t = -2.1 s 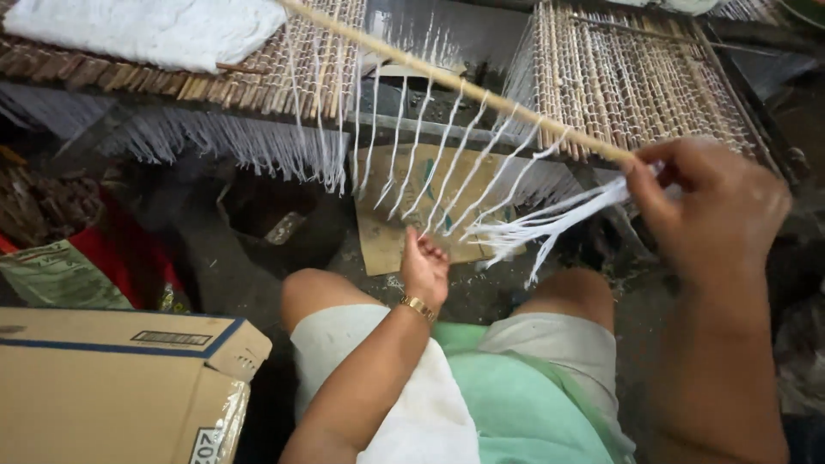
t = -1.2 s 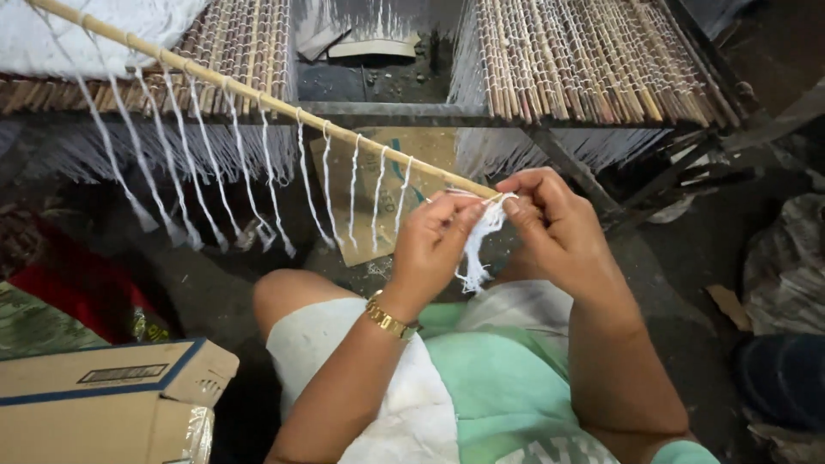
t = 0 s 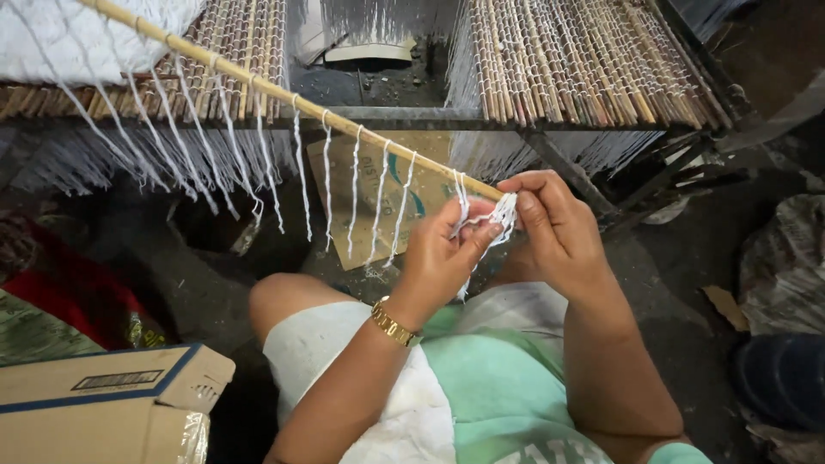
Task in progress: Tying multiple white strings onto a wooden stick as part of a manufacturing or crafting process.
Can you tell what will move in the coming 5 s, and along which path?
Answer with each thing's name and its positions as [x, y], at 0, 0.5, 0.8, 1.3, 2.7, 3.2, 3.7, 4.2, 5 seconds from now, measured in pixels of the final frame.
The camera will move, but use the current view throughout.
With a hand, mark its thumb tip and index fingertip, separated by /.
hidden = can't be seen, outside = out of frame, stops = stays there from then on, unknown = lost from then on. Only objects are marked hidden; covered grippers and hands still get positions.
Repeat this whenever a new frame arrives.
light wooden stick with hanging strings: [297, 101] [293, 108] [261, 125] [274, 165] [286, 116] [300, 84] outside outside [291, 50]
thin bundle of white strings: [498, 219] [492, 221] [476, 239] [640, 256] [544, 310] stops
left hand: [499, 229]/[488, 213] [480, 211]/[489, 211] [465, 200]/[471, 186] [384, 183]/[404, 180] [461, 208]/[471, 208] [444, 193]/[465, 195] [418, 275]/[424, 263] [439, 268]/[434, 274] [435, 272]/[430, 282]
right hand: [527, 192]/[502, 188] [494, 215]/[501, 190] [501, 213]/[491, 203] [747, 259]/[732, 241] [513, 212]/[528, 227] [522, 193]/[520, 191] outside [483, 6]/outside [299, 89]/[302, 96]

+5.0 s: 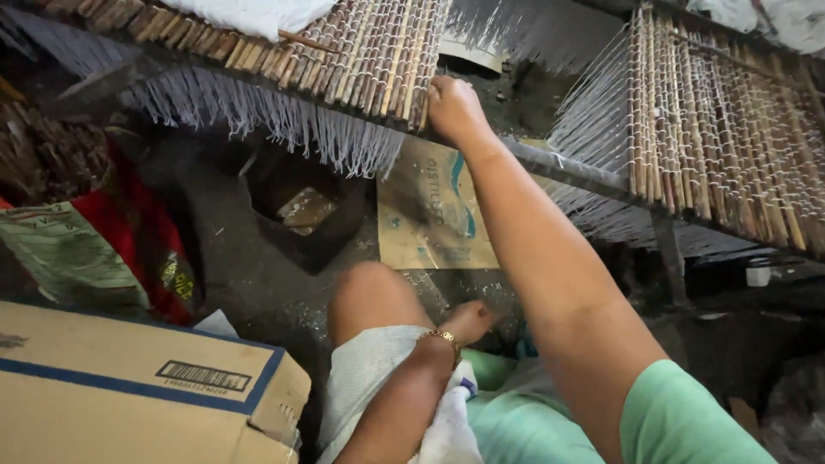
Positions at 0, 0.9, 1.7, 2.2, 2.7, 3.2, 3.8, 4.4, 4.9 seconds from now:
thin bundle of white strings: [620, 405] [620, 405] [610, 388] [631, 340] [619, 267] [535, 283] [431, 240] stops
left hand: [497, 315]/[488, 323] [480, 319]/[478, 323] [574, 375]/[571, 371] [616, 340]/[609, 340] [564, 227]/[598, 222] [544, 258]/[534, 265] [442, 242]/[431, 237] [441, 238]/[438, 239] [447, 239]/[443, 243]

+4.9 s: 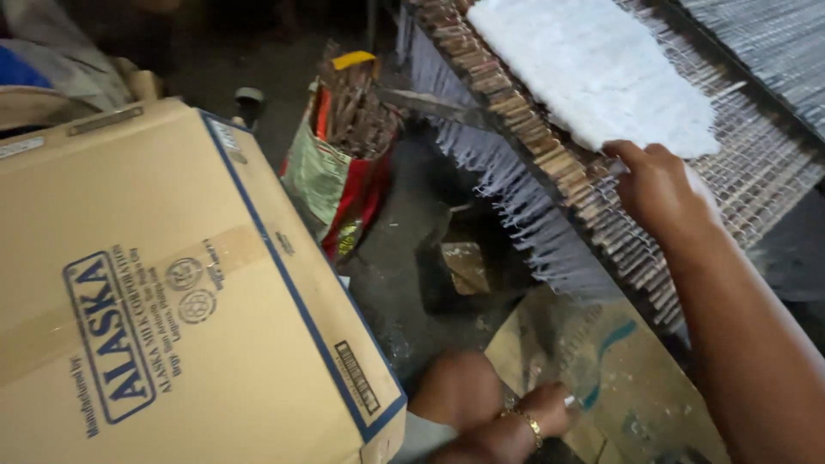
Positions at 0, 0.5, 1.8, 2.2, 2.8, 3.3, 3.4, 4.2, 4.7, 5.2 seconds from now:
thin bundle of white strings: [569, 401] [563, 402] [572, 433] outside hidden hidden hidden hidden hidden hidden
thick bundle of white strings: hidden [617, 172] hidden outside outside outside outside outside outside outside
left hand: [578, 411]/[568, 408] [576, 407]/[565, 404] [579, 441]/[576, 439] outside outside outside outside outside outside outside
right hand: [625, 177]/[608, 148] [633, 216]/[609, 157] unknown

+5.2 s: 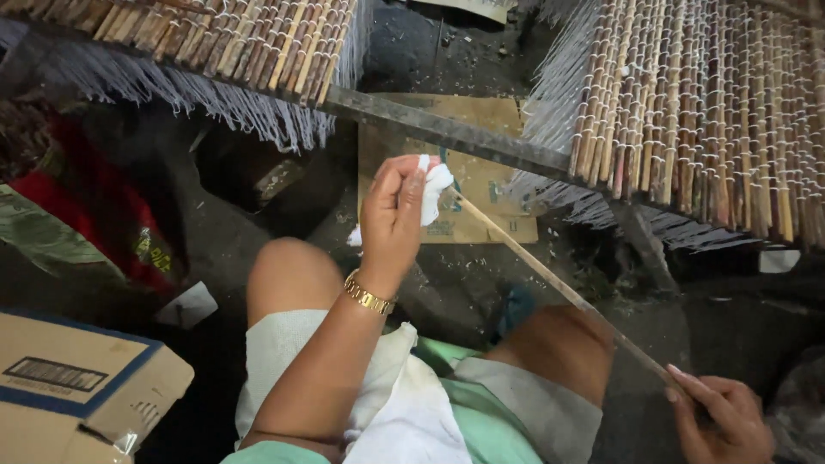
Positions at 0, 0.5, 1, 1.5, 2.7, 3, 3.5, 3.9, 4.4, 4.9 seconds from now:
thick bundle of white strings: [432, 193] [441, 198] [445, 221] [526, 274] [631, 307] [524, 351] [502, 385] [510, 348] [550, 432] [465, 359]
brown wooden stick: [562, 286] [553, 277] [557, 300] [503, 219] [705, 320] [508, 256] [388, 209] [485, 238] [596, 392] [438, 296]
left hand: [419, 175]/[435, 166] [431, 186]/[432, 165] [447, 197]/[446, 188] [539, 258]/[535, 254] [519, 369]/[521, 374] [529, 303]/[557, 302] [571, 415]/[586, 396] [465, 269]/[478, 263] [494, 320]/[527, 311] [557, 389]/[560, 367]
right hand: [672, 389]/[675, 364] [652, 376]/[644, 369] [657, 378]/[644, 373] [597, 341]/[589, 330] [705, 443]/[716, 429] [629, 437]/[626, 408] [564, 411]/[565, 406] [657, 432]/[642, 419] [550, 386]/[567, 357] [576, 371]/[566, 366]

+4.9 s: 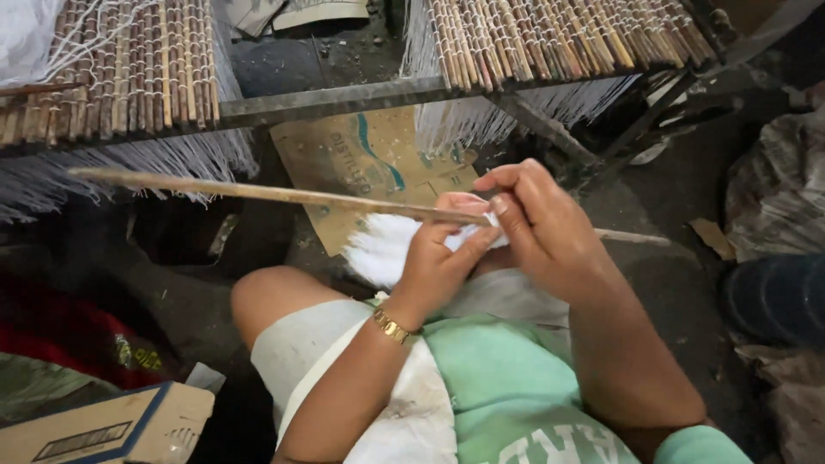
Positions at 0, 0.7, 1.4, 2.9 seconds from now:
thick bundle of white strings: [419, 245] [494, 228] [493, 239] [484, 240]
brown wooden stick: [374, 206] [437, 197] [404, 201] [414, 193]
left hand: [496, 231]/[493, 217] [479, 236]/[469, 226] [480, 230]/[479, 230] [462, 233]/[449, 240]
right hand: [494, 201]/[489, 205] [522, 204]/[530, 226] [481, 223]/[490, 217] [498, 211]/[509, 214]

